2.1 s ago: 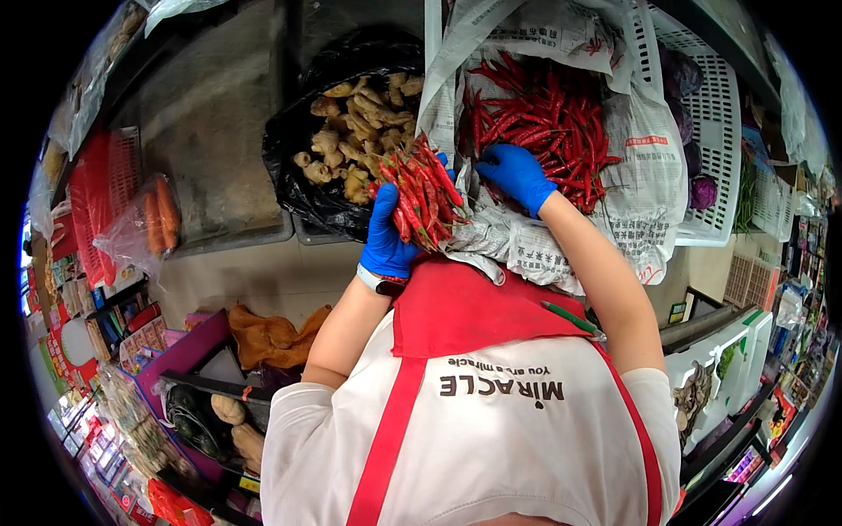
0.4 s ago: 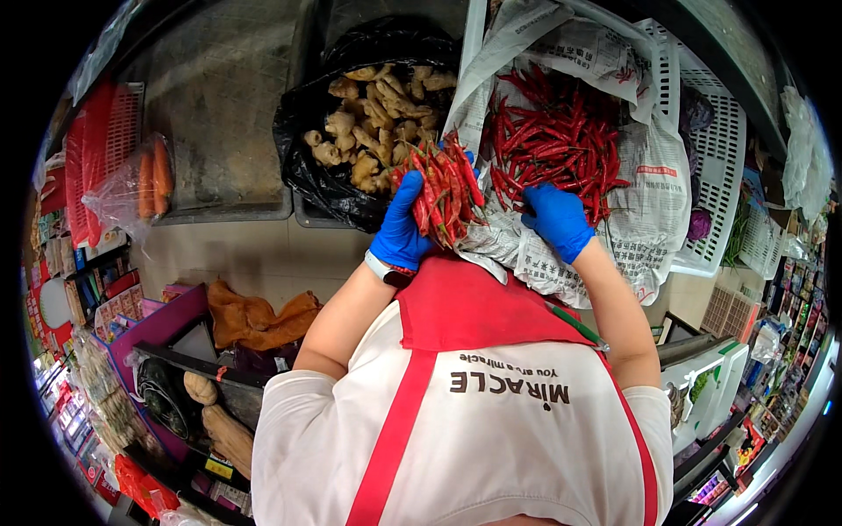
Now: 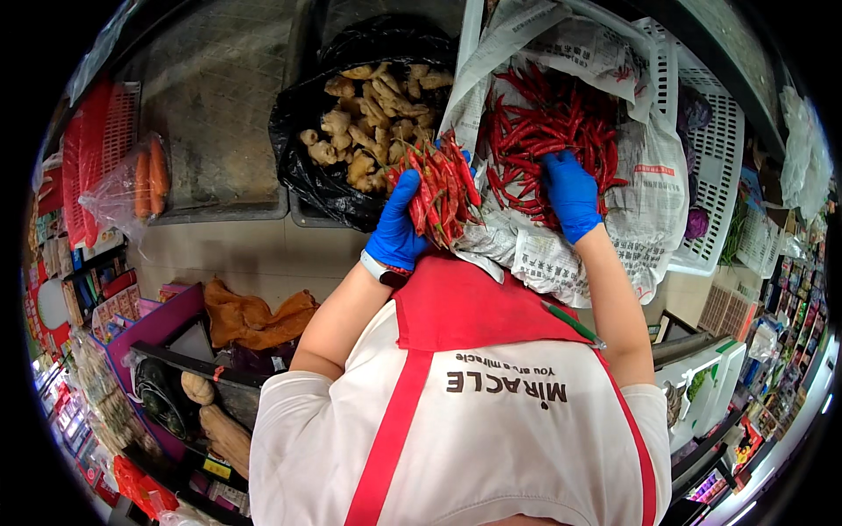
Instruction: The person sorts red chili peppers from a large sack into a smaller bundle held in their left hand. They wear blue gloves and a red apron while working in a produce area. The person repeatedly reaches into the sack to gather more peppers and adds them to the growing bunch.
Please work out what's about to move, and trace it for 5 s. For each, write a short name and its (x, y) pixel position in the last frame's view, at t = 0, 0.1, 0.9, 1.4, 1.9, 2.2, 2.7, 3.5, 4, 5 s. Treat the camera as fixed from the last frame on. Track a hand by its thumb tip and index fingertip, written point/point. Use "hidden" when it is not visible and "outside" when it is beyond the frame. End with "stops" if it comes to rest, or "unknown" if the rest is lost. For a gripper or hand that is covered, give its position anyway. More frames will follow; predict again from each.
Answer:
red chili pepper: hidden hidden hidden hidden hidden (537, 219) (438, 190) hidden hidden hidden
right hand: (545, 177)/(545, 164) (537, 184)/(536, 173) (526, 206)/(528, 195) (517, 211)/(524, 203) (523, 209)/(528, 200) (538, 208)/(544, 193) (437, 214)/(452, 191) (595, 204)/(604, 190) (593, 207)/(604, 183) (602, 199)/(599, 204)

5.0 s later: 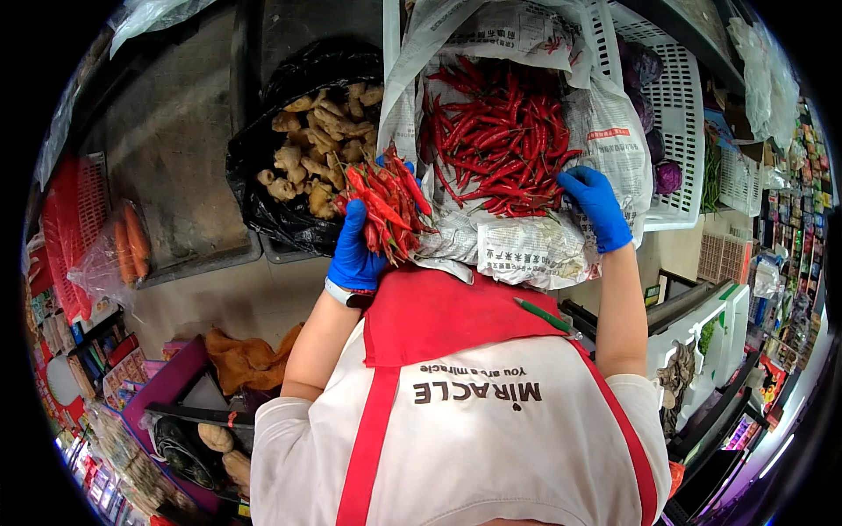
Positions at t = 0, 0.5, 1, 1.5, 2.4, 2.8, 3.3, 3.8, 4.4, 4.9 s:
red chili pepper: hidden (460, 170) (373, 217) hidden hidden hidden hidden hidden hidden hidden
right hand: (560, 175)/(560, 181) (521, 185)/(518, 168) (408, 263)/(403, 242) (534, 181)/(536, 160) (513, 166)/(508, 147) (504, 181)/(497, 165) (491, 141)/(490, 110) (445, 157)/(440, 132) (541, 171)/(552, 156) (535, 175)/(542, 171)

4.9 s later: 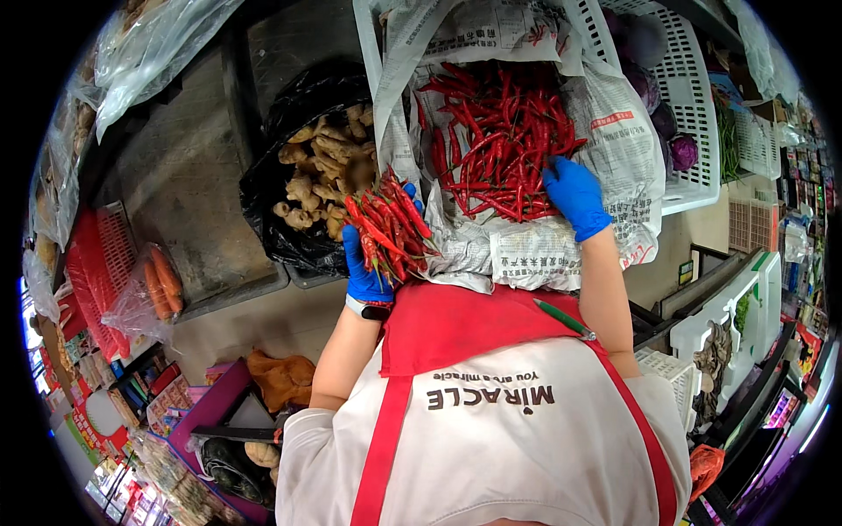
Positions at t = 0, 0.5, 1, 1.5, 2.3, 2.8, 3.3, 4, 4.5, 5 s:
red chili pepper: hidden hidden hidden (533, 131) (506, 137) (378, 207) (380, 240) hidden hidden hidden
right hand: (543, 172)/(550, 166) (496, 201)/(504, 173) (508, 157)/(511, 138) (551, 138)/(551, 139) (531, 170)/(530, 161) (419, 228)/(414, 212) (421, 263)/(399, 244) (521, 165)/(532, 141) (556, 117)/(554, 102) (532, 107)/(524, 98)

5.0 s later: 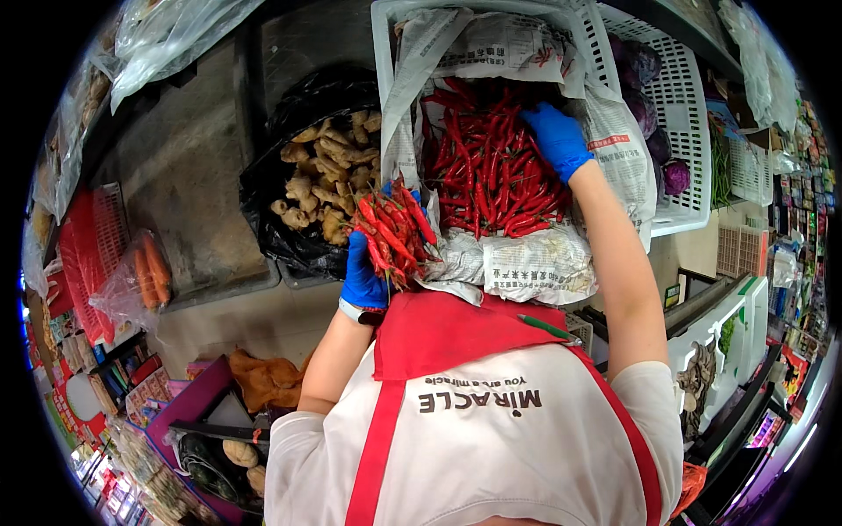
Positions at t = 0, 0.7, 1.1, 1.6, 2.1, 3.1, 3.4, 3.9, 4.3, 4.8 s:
red chili pepper: hidden (398, 211) (377, 237) hidden hidden hidden hidden hidden hidden hidden
red chili pepper: hidden hidden hidden hidden hidden hidden hidden hidden (497, 151) (377, 224)
left hand: (351, 231)/(390, 200) (359, 238)/(399, 204) (350, 236)/(399, 209) (355, 233)/(397, 196) (355, 233)/(393, 199) (351, 232)/(390, 196) (346, 231)/(389, 198) (349, 227)/(392, 197) (361, 228)/(395, 196) (367, 232)/(408, 208)
right hand: (533, 126)/(526, 117) (426, 240)/(421, 212) (402, 262)/(396, 230) (552, 144)/(552, 129) (561, 159)/(555, 152) (528, 177)/(541, 159) (508, 184)/(504, 173) (517, 128)/(522, 119) (499, 172)/(499, 170) (396, 240)/(404, 226)

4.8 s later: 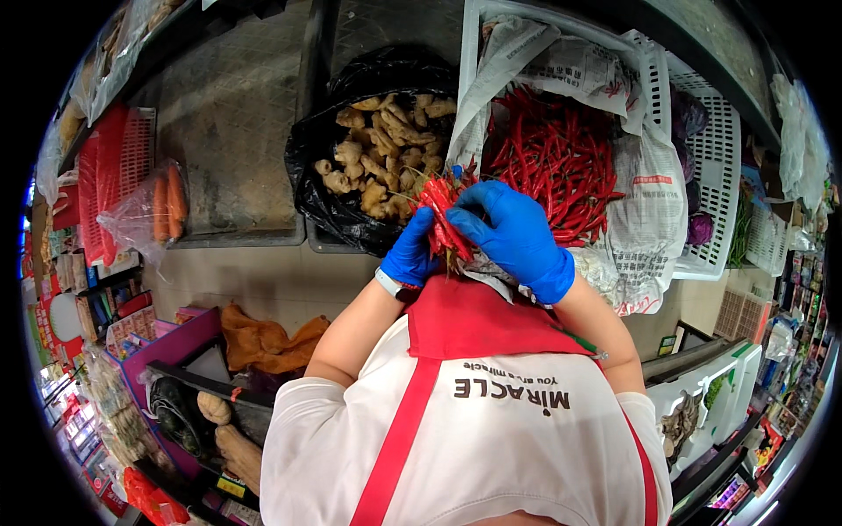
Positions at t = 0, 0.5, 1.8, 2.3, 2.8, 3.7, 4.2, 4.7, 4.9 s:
left hand: (422, 207)/(461, 196) (405, 205)/(447, 192) unknown
right hand: (455, 219)/(464, 208) (477, 233)/(481, 214) (557, 180)/(560, 164) (507, 231)/(513, 203) (531, 212)/(542, 209) (476, 238)/(477, 217) (447, 245)/(446, 225) (588, 235)/(587, 228) (574, 227)/(568, 216)

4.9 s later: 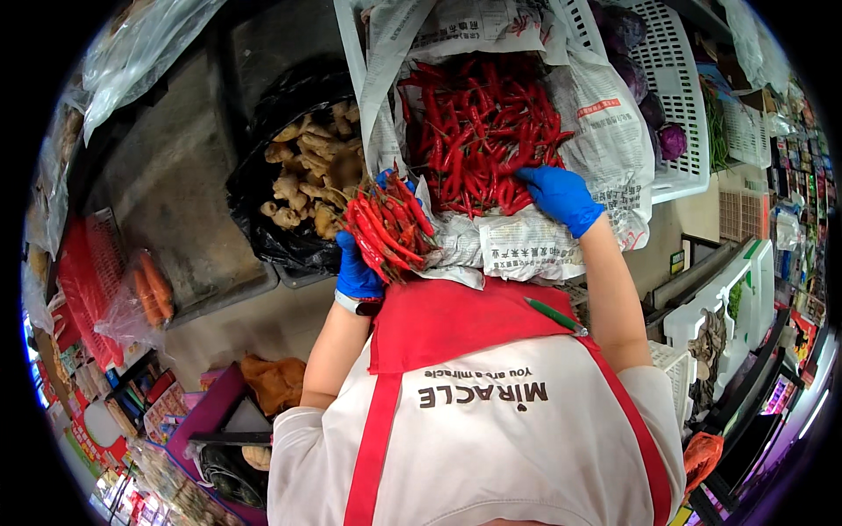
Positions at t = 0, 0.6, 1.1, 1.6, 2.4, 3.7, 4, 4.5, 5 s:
right hand: (528, 184)/(519, 174) (528, 166)/(519, 162) (524, 184)/(522, 177) (532, 187)/(527, 172) (543, 172)/(539, 156) (492, 203)/(494, 181) (525, 162)/(524, 138) (541, 179)/(543, 148) (507, 169)/(511, 137)

